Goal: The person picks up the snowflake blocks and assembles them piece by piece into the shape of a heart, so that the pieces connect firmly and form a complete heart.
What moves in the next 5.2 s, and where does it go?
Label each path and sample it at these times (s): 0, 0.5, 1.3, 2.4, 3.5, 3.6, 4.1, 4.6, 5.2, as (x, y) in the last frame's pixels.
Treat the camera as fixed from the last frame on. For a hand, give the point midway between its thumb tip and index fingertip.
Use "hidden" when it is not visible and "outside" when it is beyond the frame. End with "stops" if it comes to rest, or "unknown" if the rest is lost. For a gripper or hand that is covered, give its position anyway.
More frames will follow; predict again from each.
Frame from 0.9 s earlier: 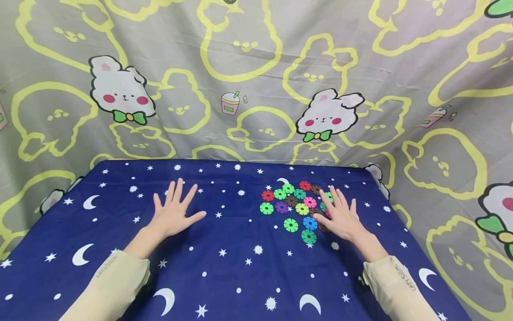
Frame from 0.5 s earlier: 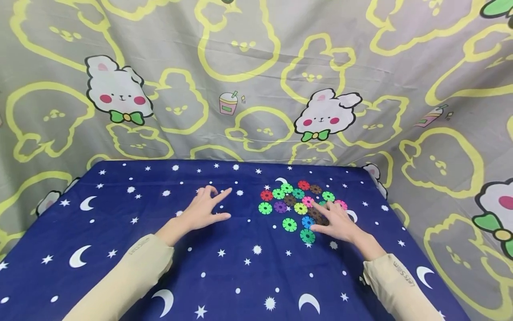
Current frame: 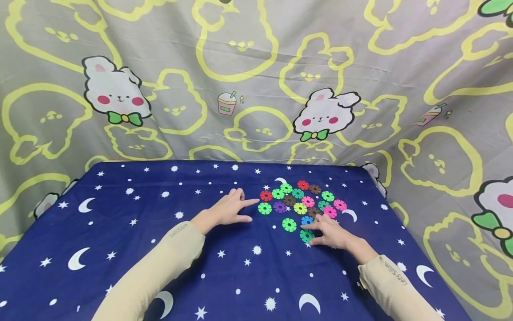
light green snowflake block: (265, 209) (265, 209) (269, 209) (280, 211) (278, 217) (277, 217) (276, 212) (274, 205) (270, 205)
dark green snowflake block: (306, 235) (306, 235) (309, 237) (296, 213) (288, 217) (288, 216) (284, 212) (282, 212) (278, 216)
left hand: (255, 212) (262, 211) (266, 210) (279, 207) (279, 214) (278, 214) (279, 207) (275, 202) (271, 201)
right hand: (306, 239) (305, 239) (310, 237) (298, 213) (294, 219) (293, 219) (289, 214) (284, 217) (289, 213)

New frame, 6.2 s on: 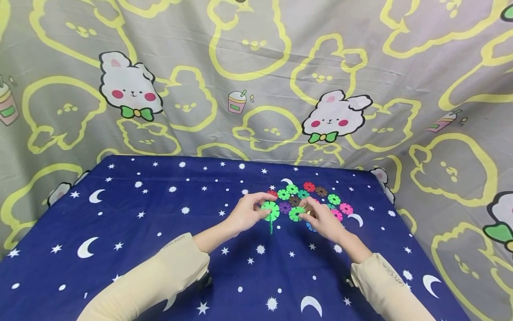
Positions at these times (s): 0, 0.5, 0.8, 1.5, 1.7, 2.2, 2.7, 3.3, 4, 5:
dark green snowflake block: (271, 226) (274, 227) (276, 229) (278, 225) (280, 225) (288, 217) (290, 203) (284, 206) (277, 205) (270, 196)
green snowflake block: (297, 214) (292, 211) (291, 211) (288, 207) (290, 207) (282, 196) (275, 191) (269, 203) (261, 207) (254, 201)
left hand: (275, 207) (276, 208) (279, 209) (281, 205) (282, 206) (276, 202) (273, 199) (284, 206) (280, 207) (270, 195)
right hand: (299, 214) (298, 212) (293, 212) (294, 210) (295, 210) (303, 201) (298, 204) (291, 207) (303, 205) (314, 223)

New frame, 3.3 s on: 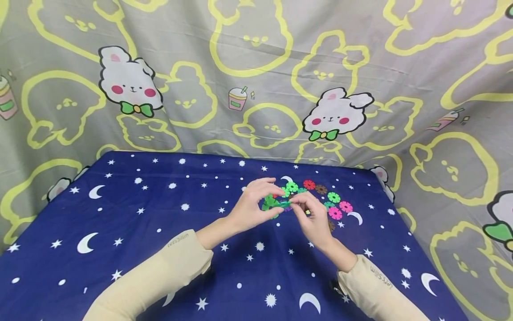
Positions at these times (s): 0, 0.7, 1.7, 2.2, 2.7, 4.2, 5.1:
light green snowflake block: (271, 209) (265, 211) (261, 205) (261, 210) (266, 215) (266, 213) (268, 227)
dark green snowflake block: (284, 203) (276, 202) (269, 194) (272, 201) (274, 205) (273, 202) (274, 217)
green snowflake block: (269, 201) (260, 204) (254, 198) hidden hidden (259, 205) (258, 222)
blue snowflake block: (311, 223) (311, 223) (311, 221) (297, 201) (290, 201) (286, 197) (280, 206)
left hand: (284, 204) (280, 204) (270, 193) (272, 201) (276, 207) (277, 206) (281, 201)
right hand: (291, 204) (302, 203) (314, 221) (298, 199) (293, 198) (292, 196) (287, 204)

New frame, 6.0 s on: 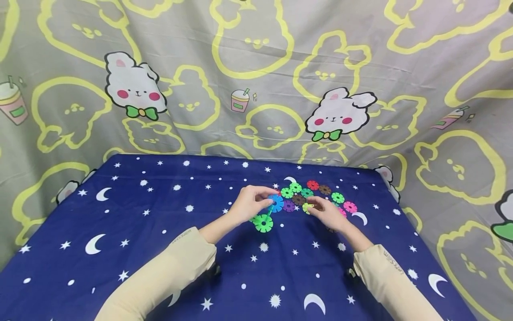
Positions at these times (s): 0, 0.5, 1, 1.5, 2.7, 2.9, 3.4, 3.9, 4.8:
light green snowflake block: (264, 223) (263, 223) (263, 223) (264, 222) (274, 229) (275, 230) (275, 229) (270, 230) (281, 233)
dark green snowflake block: (269, 212) (268, 212) (267, 212) (267, 211) (275, 216) (276, 217) (274, 216) (271, 216) (275, 221)
green snowflake block: (254, 219) (252, 219) (252, 219) (252, 218) (260, 228) (260, 228) (260, 229) (255, 227) (268, 237)
yellow snowflake block: (307, 209) (308, 209) (307, 216) (293, 203) (289, 205) (290, 205) (288, 205) (282, 203) (282, 206)
right hand: (309, 205) (308, 209) (306, 216) (295, 203) (291, 206) (291, 207) (290, 206) (285, 206) (289, 205)

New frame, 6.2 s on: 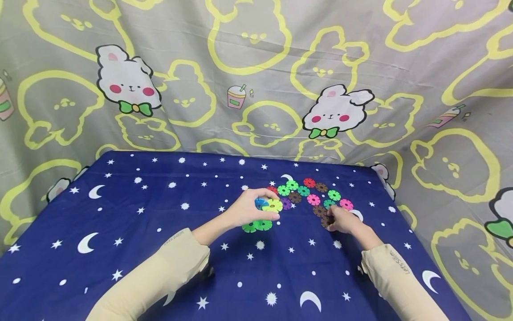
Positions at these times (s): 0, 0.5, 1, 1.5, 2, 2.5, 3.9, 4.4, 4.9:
light green snowflake block: (263, 223) (263, 225) (262, 228) (262, 229) (266, 228) (274, 226) (274, 227) (266, 226) (266, 227)
green snowflake block: (250, 226) (250, 227) (248, 229) (248, 230) (252, 229) (261, 230) (263, 233) (255, 233) (255, 235)
blue snowflake block: (261, 204) (259, 199) (261, 201) (263, 202) (266, 200) (266, 196) hidden (251, 210) (251, 210)
yellow snowflake block: (274, 206) (272, 202) (274, 204) (276, 206) (278, 204) (280, 197) (273, 204) (263, 201) (262, 202)
brown snowflake block: (328, 222) (311, 212) (291, 205) (288, 205) (288, 201) (291, 195) (288, 197) (275, 194) (275, 196)
left hand: (280, 210) (277, 205) (280, 208) (281, 210) (286, 207) (286, 200) (286, 193) (275, 190) (274, 191)
right hand: (330, 225) (313, 212) (292, 202) (289, 204) (289, 201) (295, 194) (296, 196) (323, 206) (322, 216)

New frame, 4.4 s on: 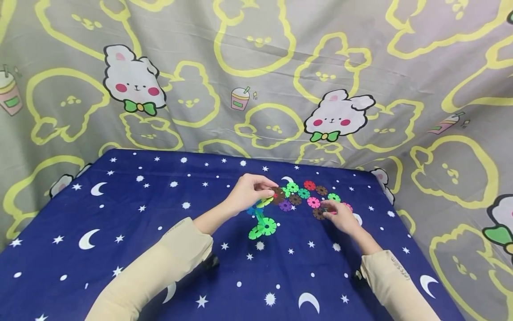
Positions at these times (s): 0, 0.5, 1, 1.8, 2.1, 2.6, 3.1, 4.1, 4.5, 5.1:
light green snowflake block: (267, 226) (267, 228) (267, 229) (271, 234) (272, 236) (279, 240) (282, 240) (263, 238) stops
dark green snowflake block: (260, 215) (259, 216) (258, 216) (262, 222) (263, 224) (268, 228) (271, 229) (252, 229) stops
green snowflake block: (256, 233) (255, 235) (256, 236) (258, 241) (260, 245) (268, 250) (272, 252) (254, 250) stops
blue snowflake block: (252, 210) (252, 210) (253, 210) (257, 214) (258, 215) (261, 221) (262, 221) (244, 224) stops
yellow snowflake block: (265, 202) (264, 203) (264, 202) (267, 204) (268, 206) (271, 211) (271, 211) (249, 218) stops
brown snowflake block: (319, 213) (320, 218) (301, 199) (291, 200) (289, 200) (289, 200) (293, 198) (265, 200) stops
left hand: (276, 191) (275, 192) (275, 191) (278, 193) (279, 195) (280, 198) (278, 199) (280, 206) stops
right hand: (323, 209) (321, 218) (307, 203) (294, 202) (293, 203) (292, 203) (299, 203) (315, 199) (335, 220) (331, 217)

